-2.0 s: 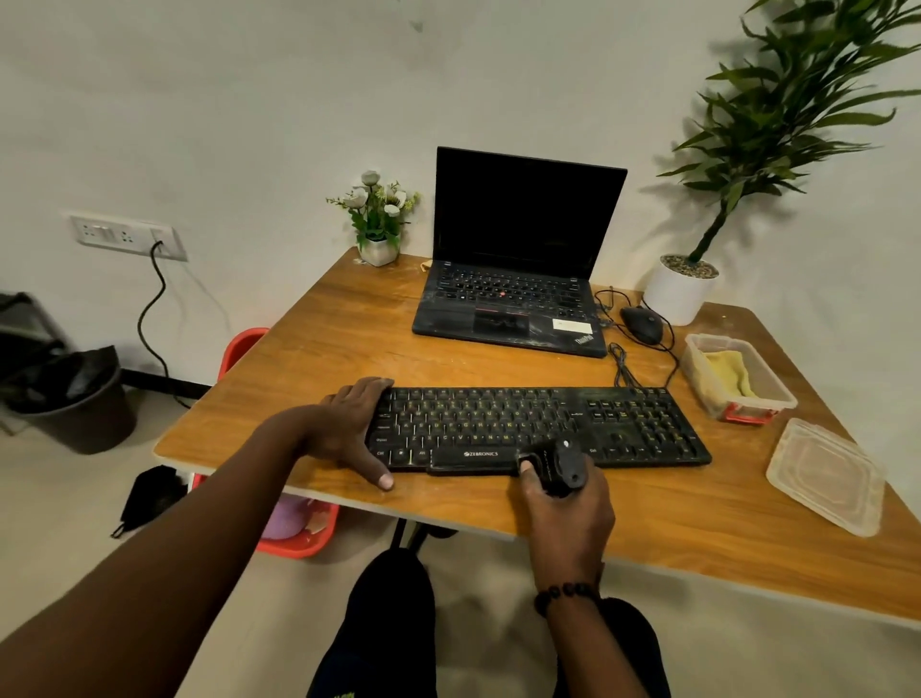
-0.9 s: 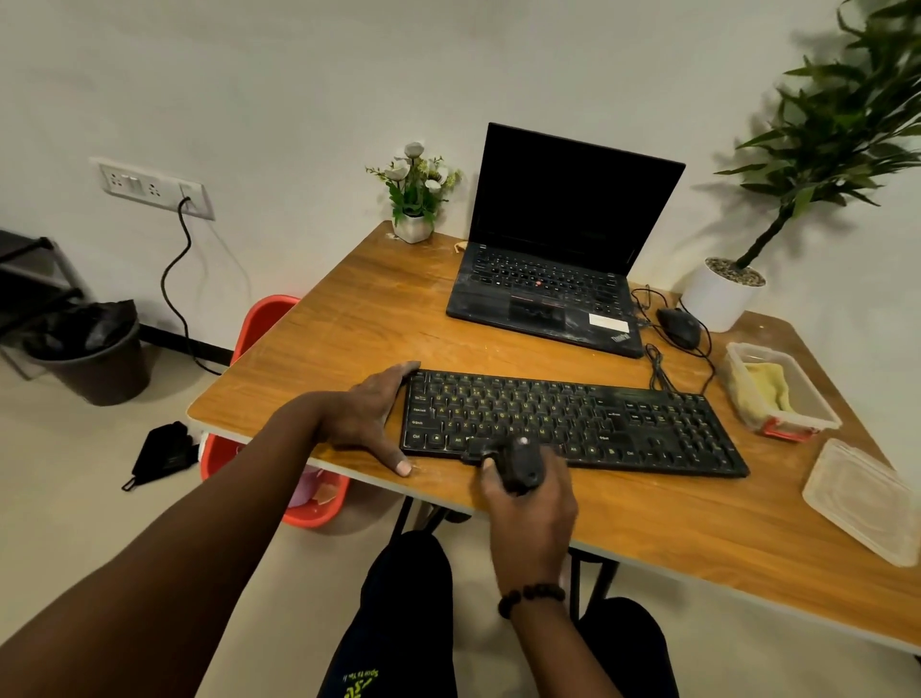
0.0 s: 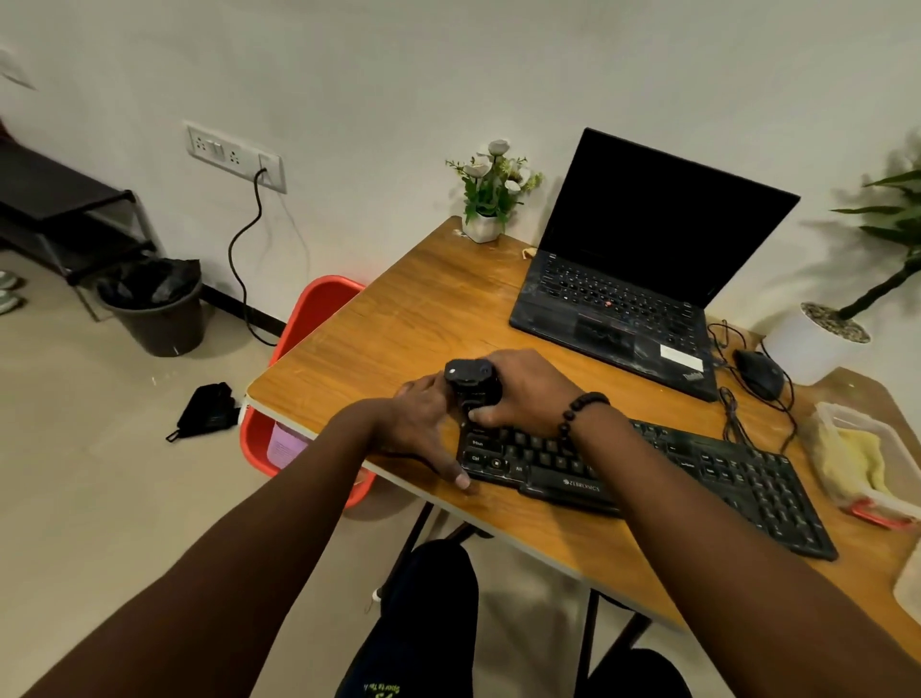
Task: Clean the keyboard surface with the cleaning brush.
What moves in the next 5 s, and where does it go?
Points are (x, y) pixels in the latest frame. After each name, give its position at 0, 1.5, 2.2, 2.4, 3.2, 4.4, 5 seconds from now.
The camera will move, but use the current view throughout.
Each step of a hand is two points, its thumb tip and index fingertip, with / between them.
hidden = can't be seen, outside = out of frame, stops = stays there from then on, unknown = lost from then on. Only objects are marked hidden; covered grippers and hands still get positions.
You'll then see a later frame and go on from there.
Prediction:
black cleaning brush: (471, 386) (558, 356) (617, 387) (664, 392) (783, 426) (834, 478) (888, 483)
left hand: (466, 484)/(474, 380) (472, 474)/(483, 364) (519, 489)/(534, 383) (519, 486)/(538, 385) (689, 534)/(689, 424) (707, 545)/(700, 436) (705, 544)/(697, 431)
right hand: (468, 413)/(477, 391) (543, 371)/(564, 359) (600, 399)/(618, 381) (645, 406)/(662, 395) (758, 437)/(772, 427) (810, 490)/(826, 482) (852, 488)/(869, 478)

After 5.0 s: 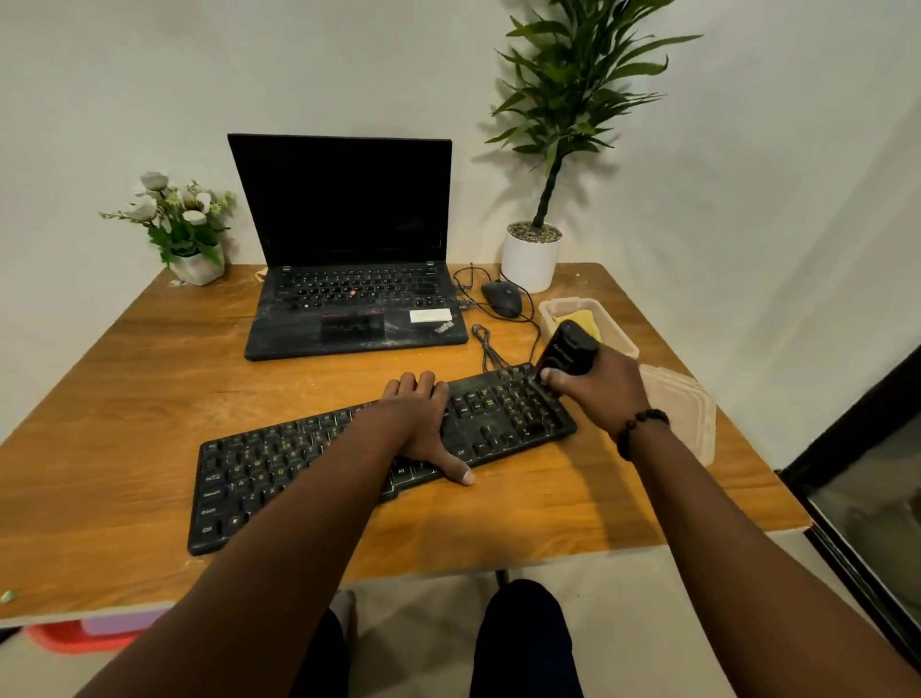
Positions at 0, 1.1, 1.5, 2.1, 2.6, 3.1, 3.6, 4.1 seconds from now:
black cleaning brush: (566, 355) (552, 376) (578, 413) (515, 347) (533, 372) (539, 378) (551, 388) (527, 367)
right hand: (543, 374)/(557, 357) (530, 395)/(545, 386) (558, 435)/(573, 422) (494, 358)/(517, 344) (510, 388)/(531, 377) (519, 396)/(540, 391) (527, 403)/(543, 386) (505, 379)/(527, 365)

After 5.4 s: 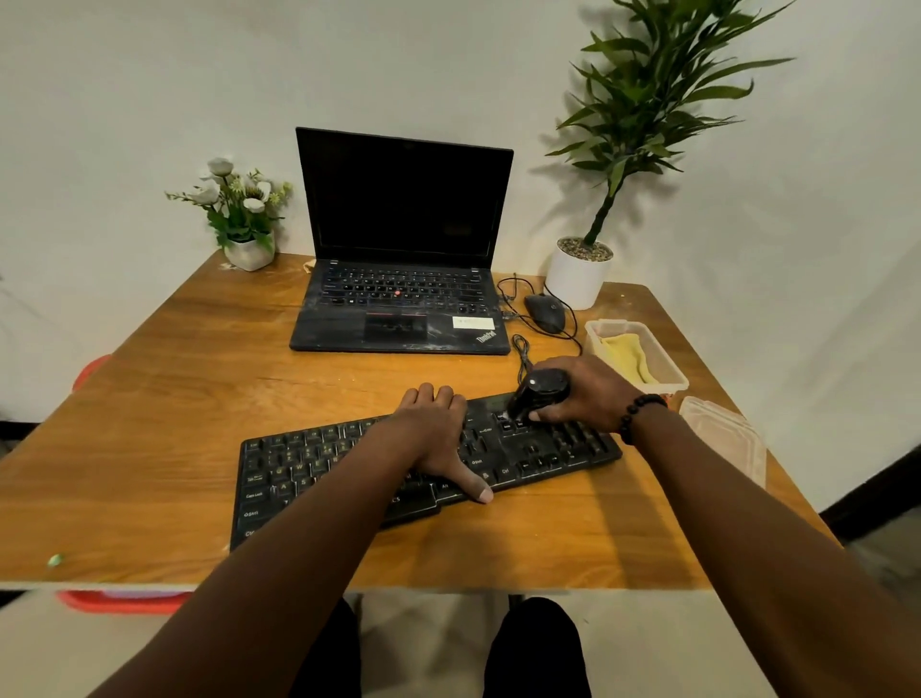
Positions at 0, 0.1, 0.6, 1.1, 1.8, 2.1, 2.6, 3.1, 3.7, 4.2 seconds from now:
black cleaning brush: (537, 393) (551, 393) (536, 392) (552, 407) (542, 430) (548, 437) (450, 360) (480, 399) (463, 425) (502, 412)
left hand: (489, 495)/(463, 397) (488, 495)/(462, 398) (488, 495)/(464, 396) (488, 502)/(457, 398) (491, 498)/(457, 394) (483, 509)/(450, 391) (457, 509)/(421, 407) (460, 507)/(423, 405) (457, 506)/(421, 403) (377, 526)/(364, 399)
right hand: (533, 419)/(525, 392) (546, 418)/(542, 395) (532, 417)/(527, 392) (537, 434)/(544, 399) (518, 447)/(538, 426) (523, 450)/(541, 442) (434, 379)/(455, 360) (463, 421)/(484, 402) (444, 443)/(466, 430) (495, 442)/(486, 404)

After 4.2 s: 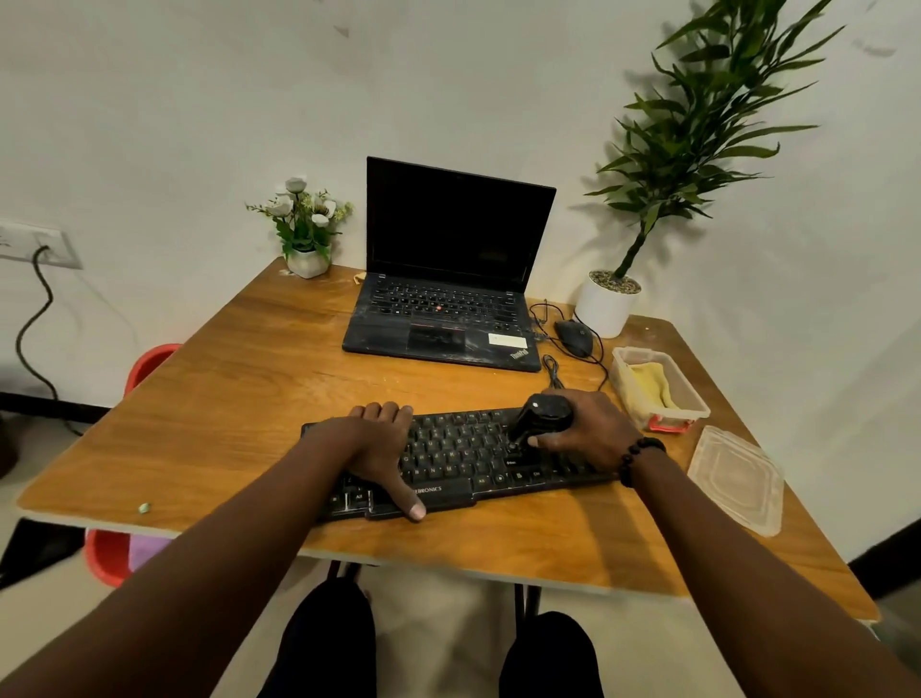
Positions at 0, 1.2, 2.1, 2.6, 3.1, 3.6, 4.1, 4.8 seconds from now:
black cleaning brush: (540, 419) (454, 426) (318, 419) (513, 427) (490, 436) (384, 445) (360, 414) (532, 441)
left hand: (421, 511)/(412, 399) (317, 524)/(327, 399) (313, 526)/(310, 394) (309, 528)/(321, 406) (311, 529)/(316, 407) (310, 529)/(308, 401) (310, 526)/(316, 409) (316, 525)/(321, 415)
right hand: (531, 445)/(525, 411) (448, 450)/(442, 419) (300, 445)/(314, 414) (503, 450)/(508, 419) (480, 461)/(476, 424) (376, 469)/(378, 425) (346, 441)/(361, 412) (520, 467)/(525, 430)

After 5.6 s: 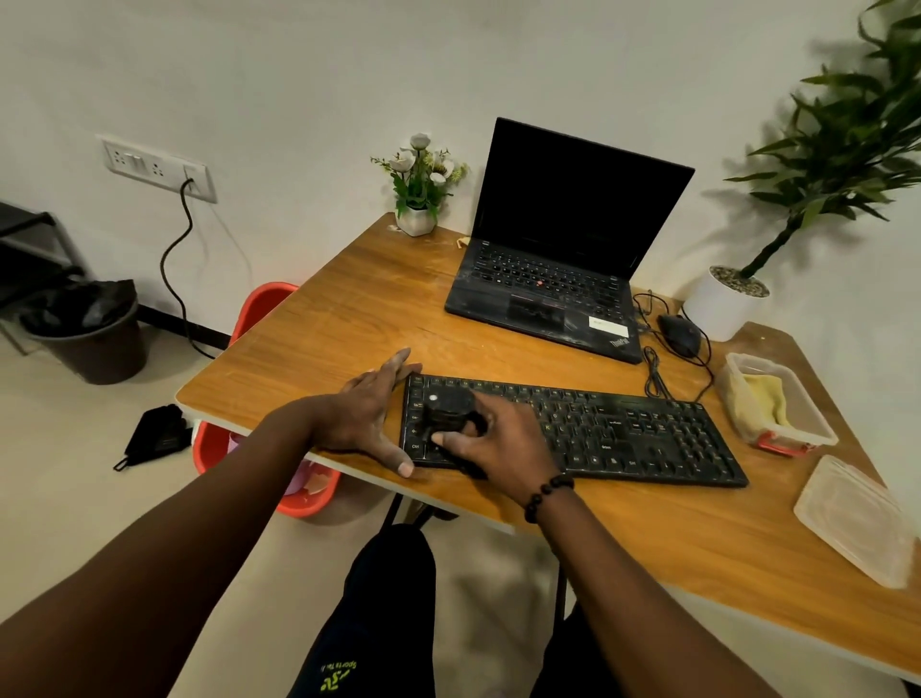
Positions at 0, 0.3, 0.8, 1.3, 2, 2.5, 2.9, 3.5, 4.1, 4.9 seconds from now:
black cleaning brush: (448, 412) (445, 386) (592, 373) (619, 371) (485, 370) (519, 339) (609, 441) (623, 503) (468, 479) (570, 436)
left hand: (410, 473)/(412, 348) (413, 471)/(417, 359) (415, 468)/(422, 366) (415, 467)/(421, 366) (413, 472)/(407, 355) (418, 461)/(410, 354) (418, 467)/(420, 361) stops
right hand: (436, 435)/(442, 397) (429, 407)/(445, 377) (578, 393)/(591, 369) (603, 397)/(610, 356) (475, 392)/(477, 365) (498, 344)/(501, 344) (583, 441)/(617, 426) (596, 489)/(624, 503) (437, 478)/(472, 476) (553, 432)/(547, 439)

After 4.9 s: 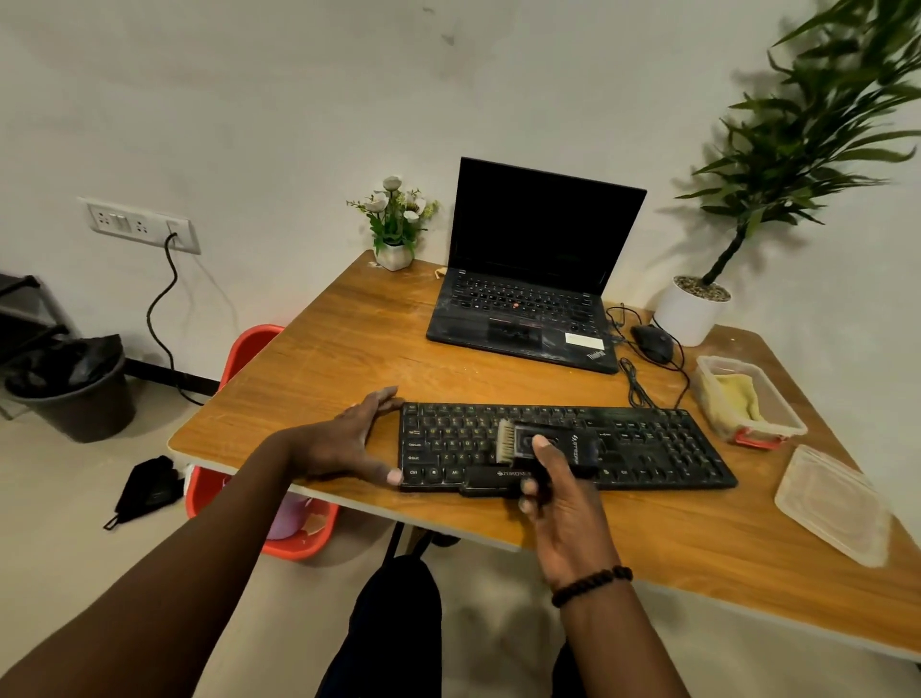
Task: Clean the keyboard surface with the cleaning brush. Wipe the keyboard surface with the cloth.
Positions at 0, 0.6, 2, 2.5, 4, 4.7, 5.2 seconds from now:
black cleaning brush: (548, 446) (603, 492) (734, 536) stops
yellow cloth: (737, 399) (737, 399) (737, 399) (729, 397) (664, 422) (673, 421) (726, 416)
left hand: (403, 483)/(402, 387) (387, 407)/(397, 372) (726, 451)/(740, 423) (726, 415)/(740, 402) (628, 502)/(598, 398) (618, 496)/(594, 401) (611, 498)/(586, 391)
right hand: (530, 443)/(527, 450) (593, 481)/(603, 492) (796, 419)/(807, 410) (749, 385)/(745, 370) (636, 430)/(649, 397) (662, 438)/(672, 403) (777, 396)/(749, 411)

